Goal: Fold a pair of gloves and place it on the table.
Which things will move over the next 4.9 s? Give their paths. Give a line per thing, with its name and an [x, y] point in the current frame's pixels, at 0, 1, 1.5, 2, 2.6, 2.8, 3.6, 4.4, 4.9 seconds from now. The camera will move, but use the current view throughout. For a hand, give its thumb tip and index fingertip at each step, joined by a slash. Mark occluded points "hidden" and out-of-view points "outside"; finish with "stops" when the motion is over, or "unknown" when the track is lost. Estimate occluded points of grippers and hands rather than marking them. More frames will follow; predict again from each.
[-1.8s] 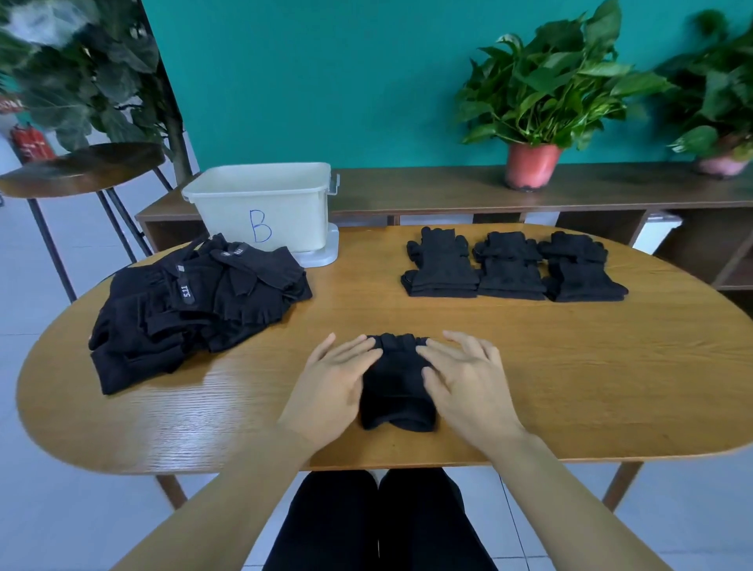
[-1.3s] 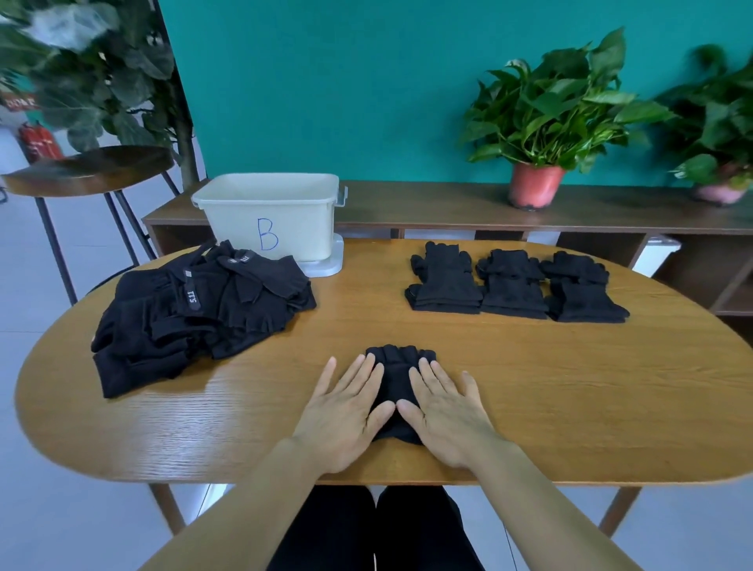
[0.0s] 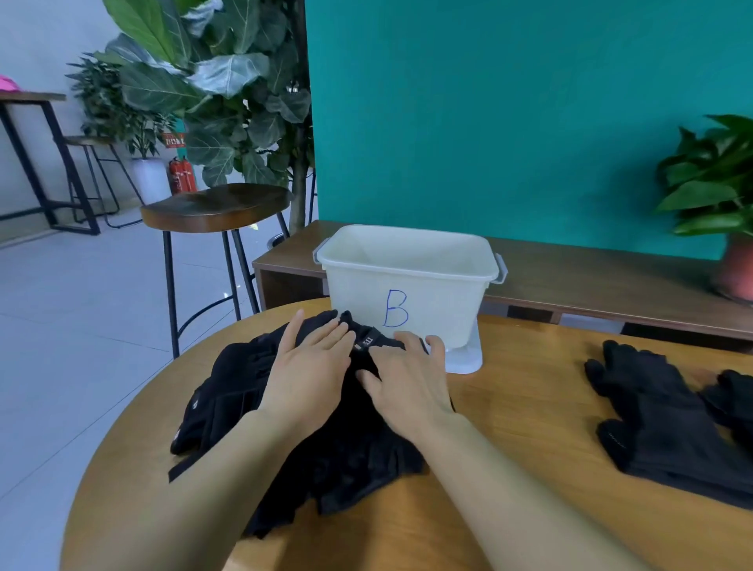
black fingerless glove: [359, 383] [588, 515] outside outside outside outside outside outside outside
left hand: [332, 371]/[343, 342] [567, 487]/[543, 477] outside outside outside outside outside outside outside/[474, 524]
right hand: [359, 362]/[377, 371] [686, 487]/[632, 449] outside outside outside outside outside outside outside/[594, 531]

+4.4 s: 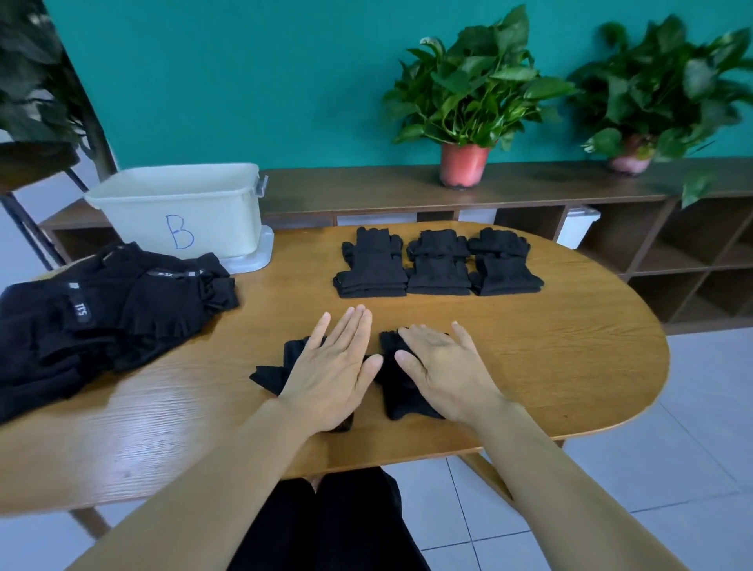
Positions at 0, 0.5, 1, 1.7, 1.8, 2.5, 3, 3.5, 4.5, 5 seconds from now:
black fingerless glove: [168, 300] [168, 300] [168, 300] [173, 296] [172, 291] [242, 302] [294, 300] [302, 266] [413, 285] [419, 292]
left hand: [377, 356]/[368, 305] [195, 367]/[192, 325] [146, 283]/[150, 257] [151, 270]/[142, 234] [149, 267]/[137, 232] [221, 275]/[223, 261] [274, 275]/[273, 257] [322, 261]/[307, 257] [387, 274]/[386, 259] [393, 290]/[393, 277]
right hand: [399, 346]/[399, 323] [261, 331]/[258, 307] [192, 279]/[201, 280] [193, 277]/[185, 256] [190, 276]/[180, 259] [256, 267]/[251, 272] [308, 271]/[306, 277] [306, 243]/[290, 245] [433, 260]/[430, 264] [441, 282]/[433, 279]

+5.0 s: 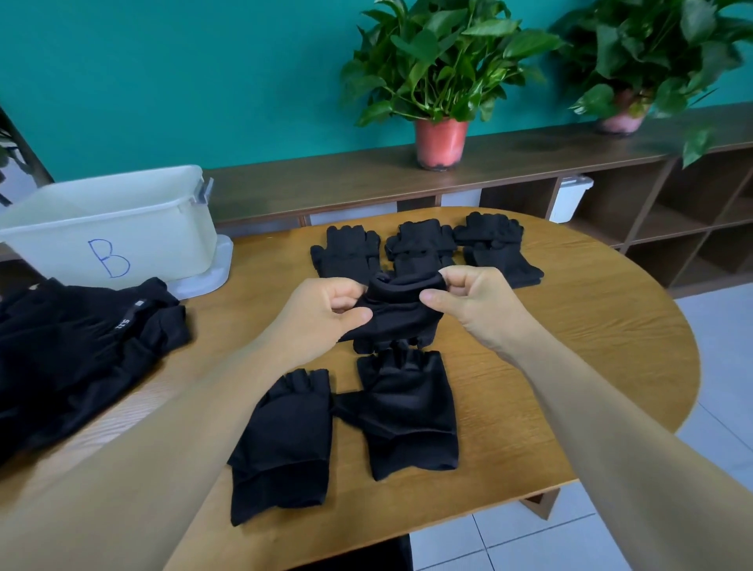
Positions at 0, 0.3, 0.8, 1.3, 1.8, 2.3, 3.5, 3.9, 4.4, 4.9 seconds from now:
black fingerless glove: [407, 412] [407, 412] [407, 412] [407, 412] [407, 412] [407, 412] [407, 412] [412, 445] [416, 399] [410, 385]
black fingerless glove: [398, 310] [399, 369] [401, 397] [405, 399] [390, 415] [402, 401] [402, 401] [409, 405] [417, 384] [413, 371]
left hand: [366, 310]/[367, 290] [366, 367]/[381, 355] [356, 422]/[375, 407] [354, 423]/[381, 395] [376, 369]/[388, 329] [399, 402]/[381, 347] [376, 481]/[392, 438] [383, 451]/[400, 428] [388, 387]/[383, 391] [385, 355]/[369, 334]
right hand: [423, 296]/[413, 292] [419, 357]/[412, 353] [446, 433]/[426, 418] [460, 448]/[426, 429] [391, 375]/[400, 331] [409, 389]/[437, 348] [444, 487]/[429, 420] [449, 465]/[429, 400] [439, 390]/[448, 359] [440, 355]/[459, 332]

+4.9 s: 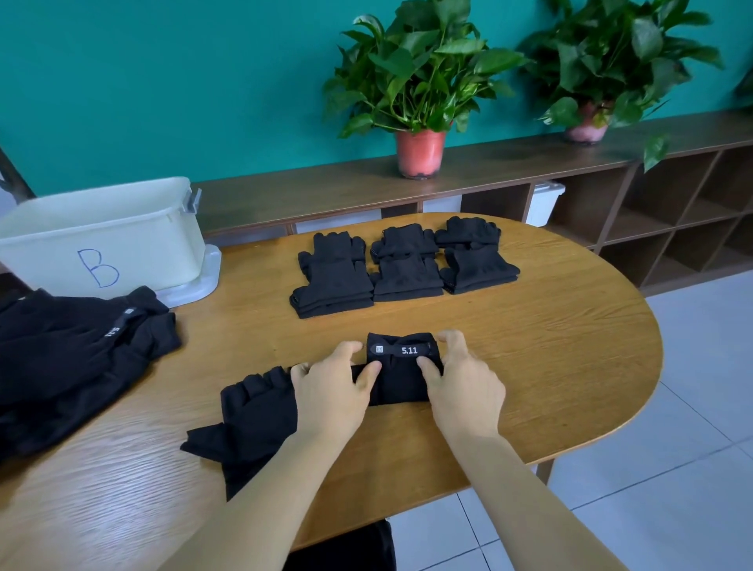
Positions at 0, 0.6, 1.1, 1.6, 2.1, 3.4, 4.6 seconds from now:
black fingerless glove: [398, 379] [396, 378] [460, 356] [538, 320] [553, 304] hidden hidden
black fingerless glove: [400, 365] [395, 365] [457, 348] [535, 316] [553, 302] hidden hidden
black fingerless glove: [38, 356] [38, 356] [38, 356] [38, 356] [38, 356] [38, 356] [18, 389]
left hand: [373, 350]/[357, 331] [393, 405]/[380, 363] [451, 371]/[442, 334] [523, 331]/[520, 304] [531, 316]/[531, 284] [84, 416]/[107, 359] outside
right hand: [424, 347]/[441, 325] [433, 376]/[419, 368] [488, 371]/[485, 373] [553, 343]/[553, 340] [554, 335]/[565, 320] [198, 359]/[205, 333] [7, 359]/outside

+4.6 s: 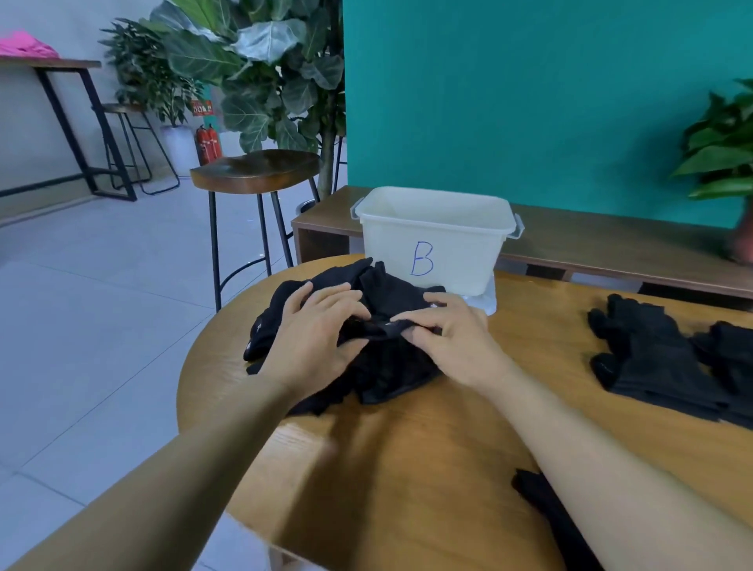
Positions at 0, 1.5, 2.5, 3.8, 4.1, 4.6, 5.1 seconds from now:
black fingerless glove: [379, 347] [674, 417] [619, 396] [637, 535] [631, 526] stops
left hand: [364, 337]/[370, 316] [671, 384]/[608, 388] [587, 375]/[591, 388] [537, 530]/[570, 515] [602, 479]/[604, 426] [619, 527]/[565, 435] outside/[610, 539]
right hand: [404, 327]/[384, 320] [722, 370]/[723, 384] [649, 364]/[641, 383] outside/[661, 516] [626, 508]/[617, 447] [630, 525]/[616, 457] outside/[665, 505]

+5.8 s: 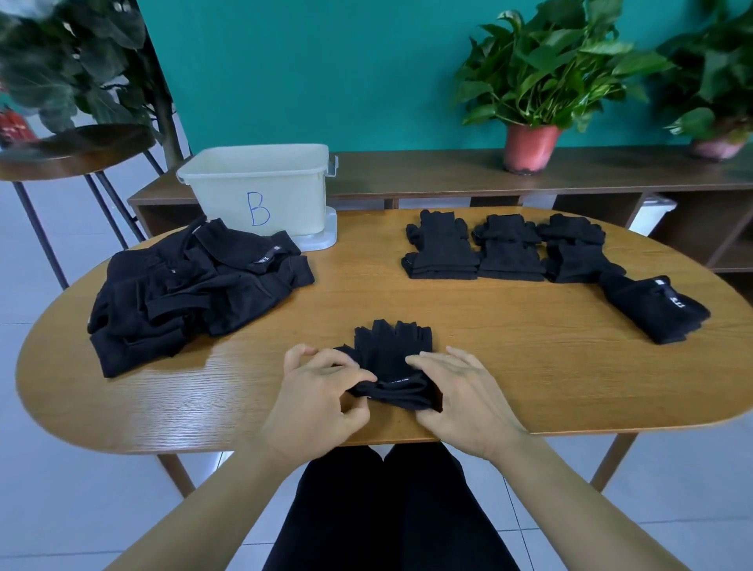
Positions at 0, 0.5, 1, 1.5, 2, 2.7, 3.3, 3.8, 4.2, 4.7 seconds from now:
black fingerless glove: [392, 398] [392, 354] [390, 351] [388, 343] [395, 343] [514, 342] [571, 322] [574, 324] [596, 309] [602, 300]
black fingerless glove: [391, 359] [392, 336] [392, 335] [387, 327] [398, 329] [524, 330] [584, 311] [584, 315] [605, 302] [607, 295]
left hand: [366, 396]/[375, 377] [367, 333]/[366, 330] [367, 320]/[351, 305] [387, 359]/[378, 341] [396, 351]/[384, 315] [518, 351]/[516, 314] [568, 318]/[564, 287] [574, 328]/[558, 306] [601, 319]/[588, 290] [588, 316]/[578, 286]
right hand: [416, 406]/[405, 360] [410, 334]/[423, 342] [415, 321]/[435, 300] [406, 340]/[403, 320] [410, 350]/[415, 336] [529, 359]/[541, 353] [588, 341]/[595, 321] [590, 346]/[584, 335] [606, 333]/[605, 324] [605, 333]/[605, 307]

